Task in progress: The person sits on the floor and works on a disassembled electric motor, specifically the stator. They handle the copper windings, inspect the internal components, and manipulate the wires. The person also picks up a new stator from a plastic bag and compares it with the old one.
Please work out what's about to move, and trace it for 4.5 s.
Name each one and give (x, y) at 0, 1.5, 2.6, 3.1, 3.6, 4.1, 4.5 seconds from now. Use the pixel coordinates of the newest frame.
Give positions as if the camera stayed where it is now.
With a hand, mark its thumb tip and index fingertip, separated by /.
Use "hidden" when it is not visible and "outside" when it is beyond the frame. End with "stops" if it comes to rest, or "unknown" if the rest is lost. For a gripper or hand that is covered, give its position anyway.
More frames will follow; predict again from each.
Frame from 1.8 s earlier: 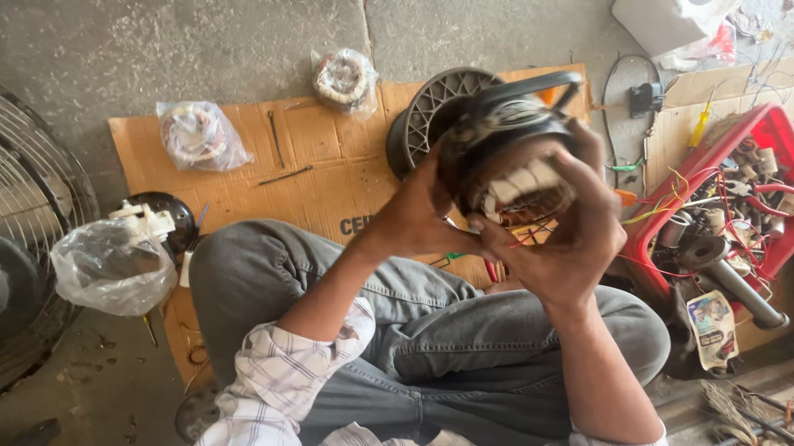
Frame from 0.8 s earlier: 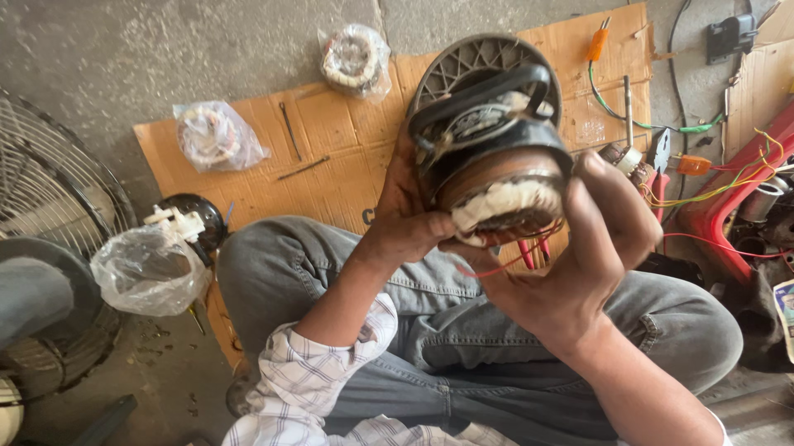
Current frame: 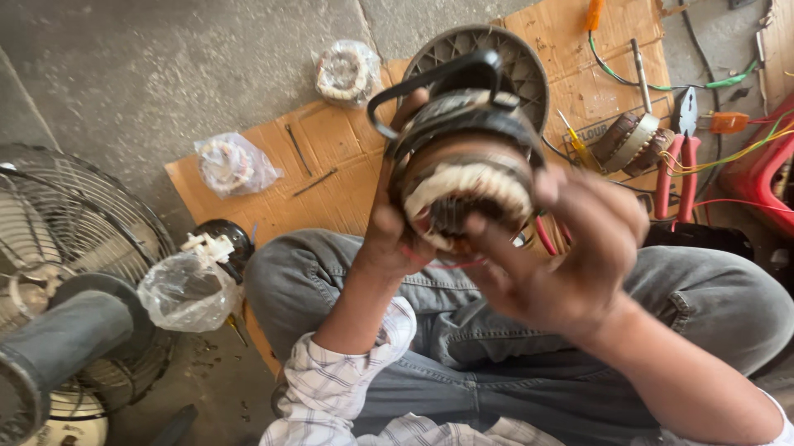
black motor housing with handle: (462, 139) (480, 136) (464, 149) (467, 163) (469, 164) (489, 153) (501, 167)
copper-wound stator with lead wires: (468, 198) (527, 166) (499, 201) (477, 220) (463, 223) (517, 204) (526, 220)
left hand: (382, 215)/(422, 114) (467, 222)/(443, 97) (438, 252)/(425, 109) (407, 254)/(433, 108) (399, 241)/(428, 115) (464, 242)/(455, 116) (486, 253)/(466, 129)
right hand: (462, 246)/(474, 223) (524, 225)/(511, 190) (490, 241)/(492, 221) (528, 275)/(601, 106) (518, 283)/(563, 103) (560, 229)/(584, 77) (578, 197)/(593, 82)

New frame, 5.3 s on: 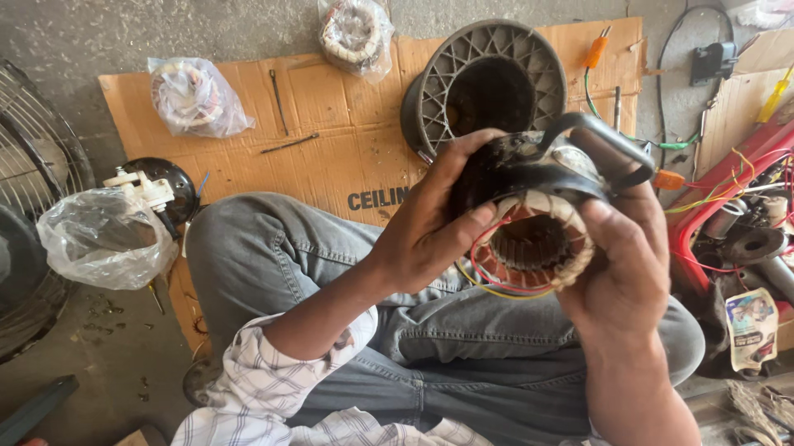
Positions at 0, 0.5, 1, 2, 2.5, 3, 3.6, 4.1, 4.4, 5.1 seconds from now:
black motor housing with handle: (527, 176) (512, 145) (487, 147) (445, 134) (478, 145) (488, 153) (481, 168) (450, 116) (287, 55) (433, 86)
copper-wound stator with lead wires: (530, 242) (545, 192) (548, 163) (645, 186) (531, 200) (519, 208) (512, 223) (463, 166) (291, 64) (441, 85)
black plastic spool: (488, 94) (488, 94) (488, 94) (488, 94) (488, 94) (488, 94) (488, 94) (488, 94) (495, 89) (616, 6)
left hand: (496, 205)/(499, 139) (485, 191)/(467, 112) (496, 221)/(450, 102) (350, 130)/(437, 71) (415, 172)/(479, 142) (415, 180)/(504, 164) (428, 240)/(492, 165) (385, 201)/(439, 90) (202, 111)/(266, 46) (375, 73)/(431, 70)
right hand: (600, 215)/(587, 143) (485, 247)/(530, 196) (520, 227)/(527, 187) (680, 280)/(667, 172) (479, 251)/(537, 232) (472, 260)/(515, 237) (484, 266)/(510, 247) (520, 244)/(609, 142) (504, 134)/(513, 96) (544, 97)/(577, 53)

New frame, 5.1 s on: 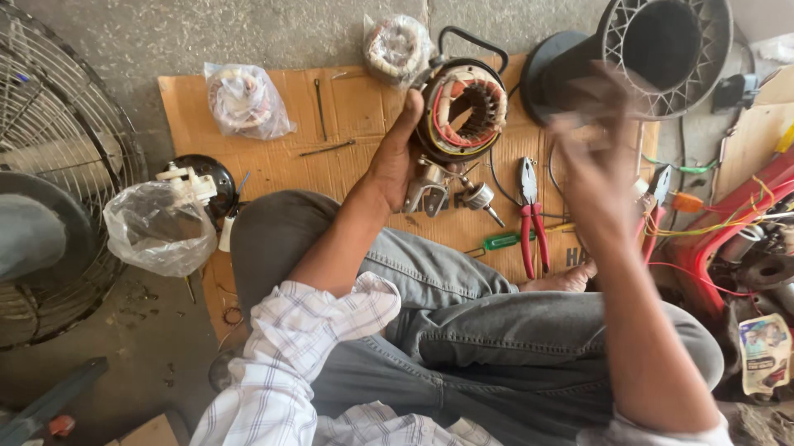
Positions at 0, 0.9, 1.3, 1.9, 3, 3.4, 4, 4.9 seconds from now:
black motor housing with handle: (459, 109) (439, 116) (465, 101) (470, 113) (457, 101) (451, 109) (449, 133) (440, 126)
copper-wound stator with lead wires: (466, 109) (441, 119) (463, 103) (470, 111) (453, 105) (452, 107) (448, 132) (440, 122)
left hand: (407, 94)/(456, 94) (422, 102)/(424, 105) (469, 107)/(443, 78) (462, 127)/(447, 91) (451, 122)/(449, 90) (429, 88)/(416, 71) (437, 114)/(423, 107) (411, 103)/(411, 99)
right hand: (566, 126)/(598, 87) (462, 118)/(456, 104) (444, 177)/(460, 134) (455, 180)/(452, 158) (460, 148)/(448, 124) (460, 132)/(472, 125) (470, 125)/(479, 116) (473, 117)/(466, 116)

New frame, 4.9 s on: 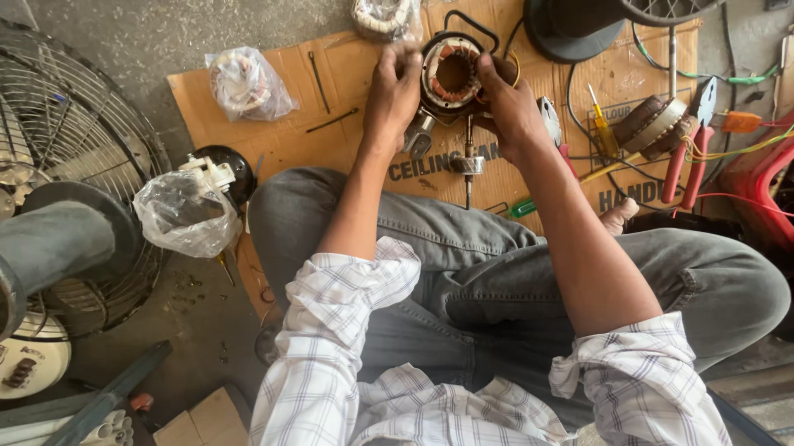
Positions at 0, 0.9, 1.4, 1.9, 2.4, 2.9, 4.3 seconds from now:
black motor housing with handle: (452, 77) (469, 18) (473, 3) (458, 6) (470, 9) (478, 13) (464, 71)
copper-wound stator with lead wires: (452, 72) (479, 64) (475, 57) (451, 51) (474, 58) (495, 58) (493, 52)
left hand: (418, 55)/(420, 53) (434, 82)/(412, 19) (419, 75)/(410, 12) (389, 73)/(395, 18) (417, 82)/(406, 16) (433, 85)/(418, 18) (419, 43)/(455, 30)
right hand: (485, 59)/(480, 62) (503, 58)/outside (486, 62)/outside (471, 81)/outside (507, 75)/outside (538, 71)/outside (518, 100)/(539, 48)

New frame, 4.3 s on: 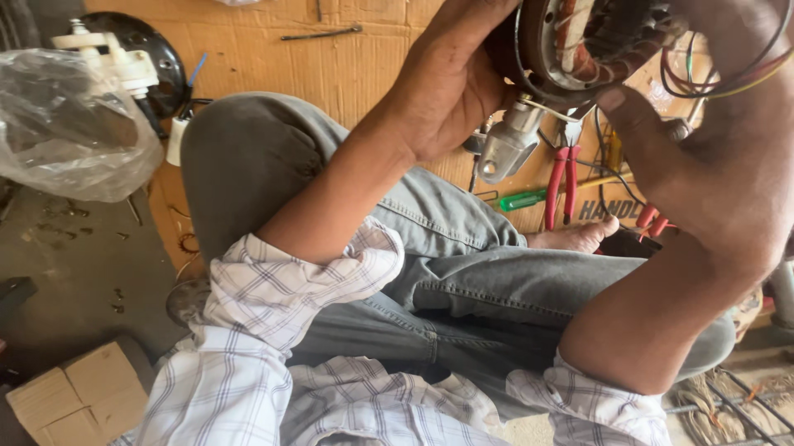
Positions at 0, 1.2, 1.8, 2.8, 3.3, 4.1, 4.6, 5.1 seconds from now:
black motor housing with handle: (546, 50) outside outside (540, 3) (565, 31) (578, 34) (583, 17) (558, 19)
copper-wound stator with lead wires: (604, 35) (629, 25) (620, 27) (598, 16) (604, 36) (611, 45) (609, 62) (605, 30)
left hand: outside outside (541, 84)/outside (502, 18)/outside (491, 21)/outside (503, 47)/outside (534, 84)/outside (524, 26)/outside
right hand: (616, 108)/(675, 46) (575, 114)/(604, 82) (579, 119)/(608, 74) (547, 117)/(605, 45) (641, 90)/(711, 1) (601, 165)/outside (576, 158)/outside (570, 109)/outside

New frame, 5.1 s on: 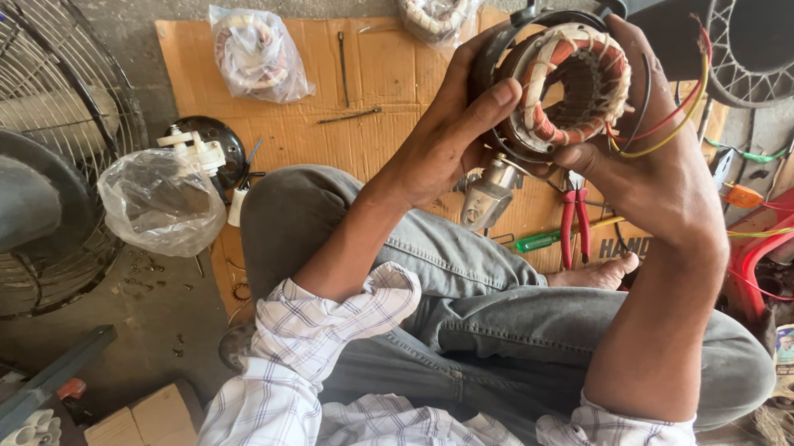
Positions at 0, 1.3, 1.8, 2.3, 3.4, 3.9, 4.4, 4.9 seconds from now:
black motor housing with handle: (533, 81) (527, 61) (525, 54) (527, 48) (537, 49) (531, 55) (526, 48) (509, 65)
copper-wound stator with lead wires: (573, 89) (557, 114) (551, 102) (559, 99) (565, 84) (568, 89) (554, 89) (539, 116)
left hand: (503, 88)/(507, 26) (499, 125)/(481, 36) (490, 112)/(482, 29) (477, 82)/(488, 16) (477, 63)/(500, 26) (468, 79)/(489, 14) (453, 60)/(523, 37) (447, 92)/(520, 33)
right hand: (546, 155)/(609, 22) (513, 164)/(607, 63) (510, 159)/(605, 52) (515, 157)/(609, 51) (511, 154)/(625, 36) (513, 160)/(628, 28) (506, 161)/(613, 40) (492, 176)/(591, 62)

